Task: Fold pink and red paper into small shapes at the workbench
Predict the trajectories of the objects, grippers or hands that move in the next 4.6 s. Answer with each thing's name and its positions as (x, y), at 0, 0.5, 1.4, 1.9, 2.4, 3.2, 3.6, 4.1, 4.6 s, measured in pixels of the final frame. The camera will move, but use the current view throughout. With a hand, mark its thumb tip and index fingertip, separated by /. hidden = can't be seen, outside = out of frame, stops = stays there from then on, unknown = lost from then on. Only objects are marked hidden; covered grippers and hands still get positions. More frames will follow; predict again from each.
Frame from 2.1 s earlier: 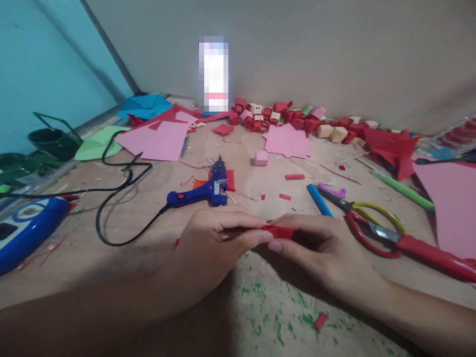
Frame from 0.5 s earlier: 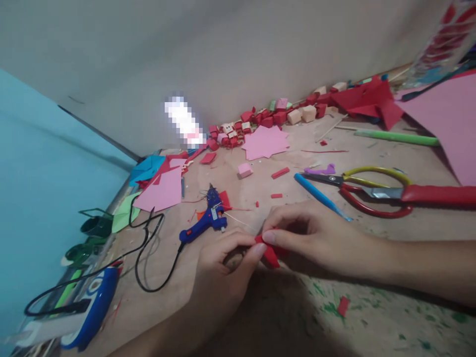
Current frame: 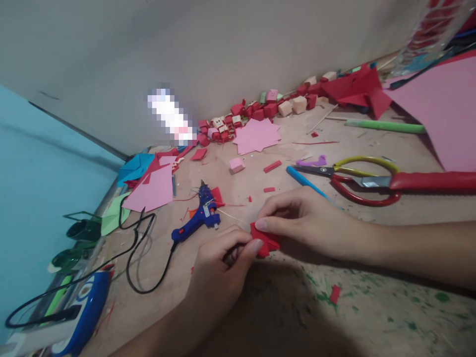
small folded red paper: (264, 241) (266, 234) (268, 231) (266, 229) (261, 231) (253, 233) (257, 231) (251, 228) (255, 231)
left hand: (257, 239)/(261, 256) (258, 241)/(258, 260) (257, 242)/(262, 260) (254, 240)/(259, 258) (254, 235)/(258, 248) (242, 233)/(226, 221) (265, 246)/(242, 221) (242, 223)/(236, 223) (248, 225)/(242, 224)
right hand: (255, 223)/(261, 238) (257, 217)/(262, 230) (256, 227)/(267, 242) (260, 202)/(269, 221) (254, 227)/(262, 240) (258, 228)/(275, 241) (256, 217)/(256, 227) (251, 226)/(253, 231) (254, 228)/(263, 240)

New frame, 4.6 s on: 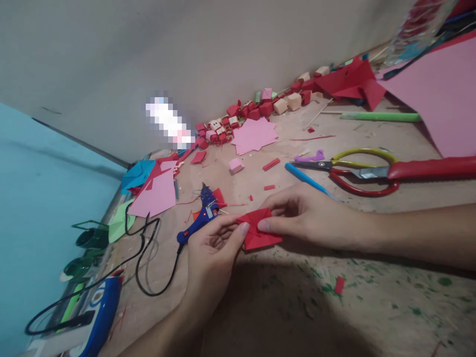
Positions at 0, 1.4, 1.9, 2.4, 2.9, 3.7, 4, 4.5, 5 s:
left hand: (250, 224)/(245, 223) (244, 218)/(248, 226) (250, 224)/(250, 224) (255, 233)/(247, 225) (246, 219)/(251, 226) (244, 216)/(247, 228) (246, 219)/(248, 229) (239, 216)/(248, 228) (239, 218)/(249, 233)
right hand: (256, 226)/(266, 237) (256, 222)/(249, 226) (256, 213)/(264, 230) (254, 220)/(254, 231) (255, 214)/(259, 232) (255, 211)/(264, 233) (248, 217)/(262, 233) (250, 224)/(263, 233) (250, 222)/(261, 234)

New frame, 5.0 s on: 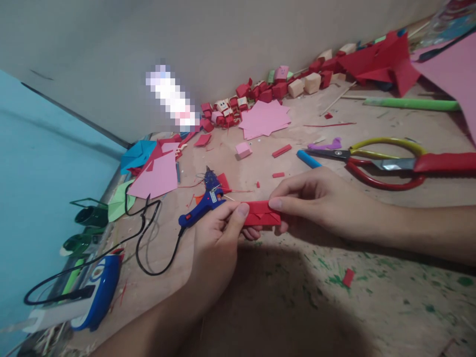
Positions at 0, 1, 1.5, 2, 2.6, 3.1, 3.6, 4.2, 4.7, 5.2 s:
small folded red paper: (261, 214) (264, 222) (267, 228) (271, 232) (265, 224) (260, 209) (259, 211) (261, 209) (263, 217) (267, 215)
left hand: (247, 203)/(257, 220) (255, 211)/(259, 224) (256, 212)/(258, 226) (263, 217)/(266, 225) (258, 207)/(261, 221) (259, 212)/(265, 217) (255, 215)/(263, 218) (251, 207)/(255, 202) (258, 209)/(265, 209) (262, 212)/(265, 211)
right hand: (261, 209)/(271, 221) (266, 213)/(272, 229) (264, 216)/(279, 234) (267, 218)/(275, 238) (264, 215)/(274, 227) (262, 206)/(261, 199) (262, 209)/(260, 202) (263, 205)/(272, 212) (260, 215)/(264, 217) (263, 210)/(268, 213)

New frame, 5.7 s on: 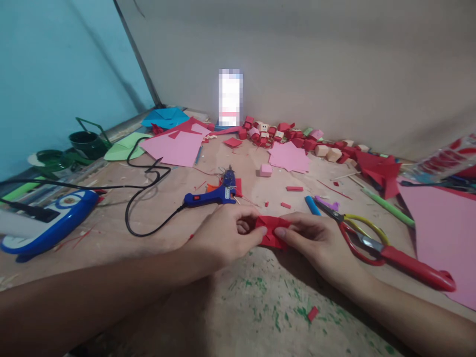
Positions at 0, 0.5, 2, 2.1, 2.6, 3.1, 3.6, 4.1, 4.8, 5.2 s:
small folded red paper: (272, 232) (272, 233) (270, 235) (270, 236) (272, 228) (269, 231) (269, 232) (271, 239) (275, 219) (270, 221)
left hand: (269, 231)/(270, 232) (266, 229)/(267, 222) (269, 228)/(268, 233) (270, 229)/(270, 232) (268, 226)/(270, 230) (268, 229)/(269, 235) (268, 232)/(269, 237) (272, 232)/(270, 240) (274, 230)/(279, 231) (270, 227)/(270, 231)
right hand: (272, 232)/(271, 234) (277, 229)/(272, 227) (270, 231)/(268, 241) (270, 231)/(268, 241) (269, 231)/(267, 231) (271, 230)/(267, 240) (270, 231)/(268, 244) (270, 232)/(265, 249) (278, 222)/(272, 231) unknown

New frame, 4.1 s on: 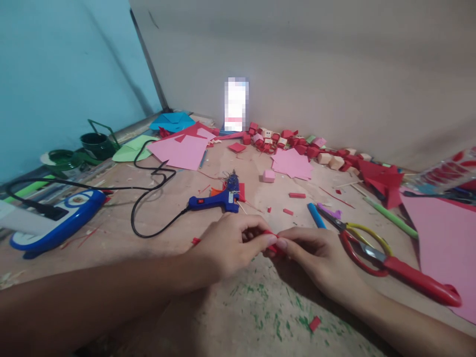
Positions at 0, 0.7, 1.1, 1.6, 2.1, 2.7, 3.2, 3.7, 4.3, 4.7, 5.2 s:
small folded red paper: (274, 245) (278, 225) (274, 227) (280, 230) (276, 233) (280, 237) (281, 239) (282, 240) (283, 241) (282, 236) (276, 226)
left hand: (275, 238)/(273, 246) (278, 236)/(282, 237) (274, 233)/(273, 237) (270, 230)/(268, 232) (266, 235)/(274, 242) (268, 241)/(272, 248) (269, 243)/(273, 250) (278, 254)/(275, 225) (266, 230)/(266, 228) (269, 227)/(260, 227) (270, 226)/(258, 219)
right hand: (273, 238)/(268, 255) (281, 228)/(275, 236) unknown

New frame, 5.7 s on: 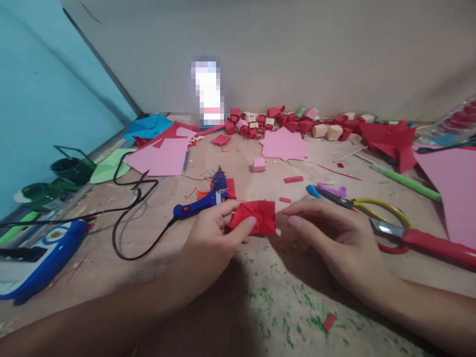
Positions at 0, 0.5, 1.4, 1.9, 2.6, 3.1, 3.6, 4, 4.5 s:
small folded red paper: (255, 217) (256, 220) (259, 216) (264, 221) (267, 232) (266, 237) (266, 232) (265, 230) (261, 233)
left hand: (261, 217)/(260, 217) (261, 224)/(266, 219) (260, 217)/(263, 210) (260, 216)/(264, 212) (264, 223)/(267, 219) (260, 224)/(269, 220) (261, 223)/(266, 218) (263, 230)/(266, 218) (259, 224)/(259, 229)
right hand: (288, 219)/(282, 221) (277, 222)/(270, 223) (282, 219)/(291, 227) (277, 216)/(281, 217) (271, 224)/(271, 226) (269, 230)/(265, 225) (272, 227)/(264, 221) (268, 228)/(265, 233) (272, 226)/(270, 239)

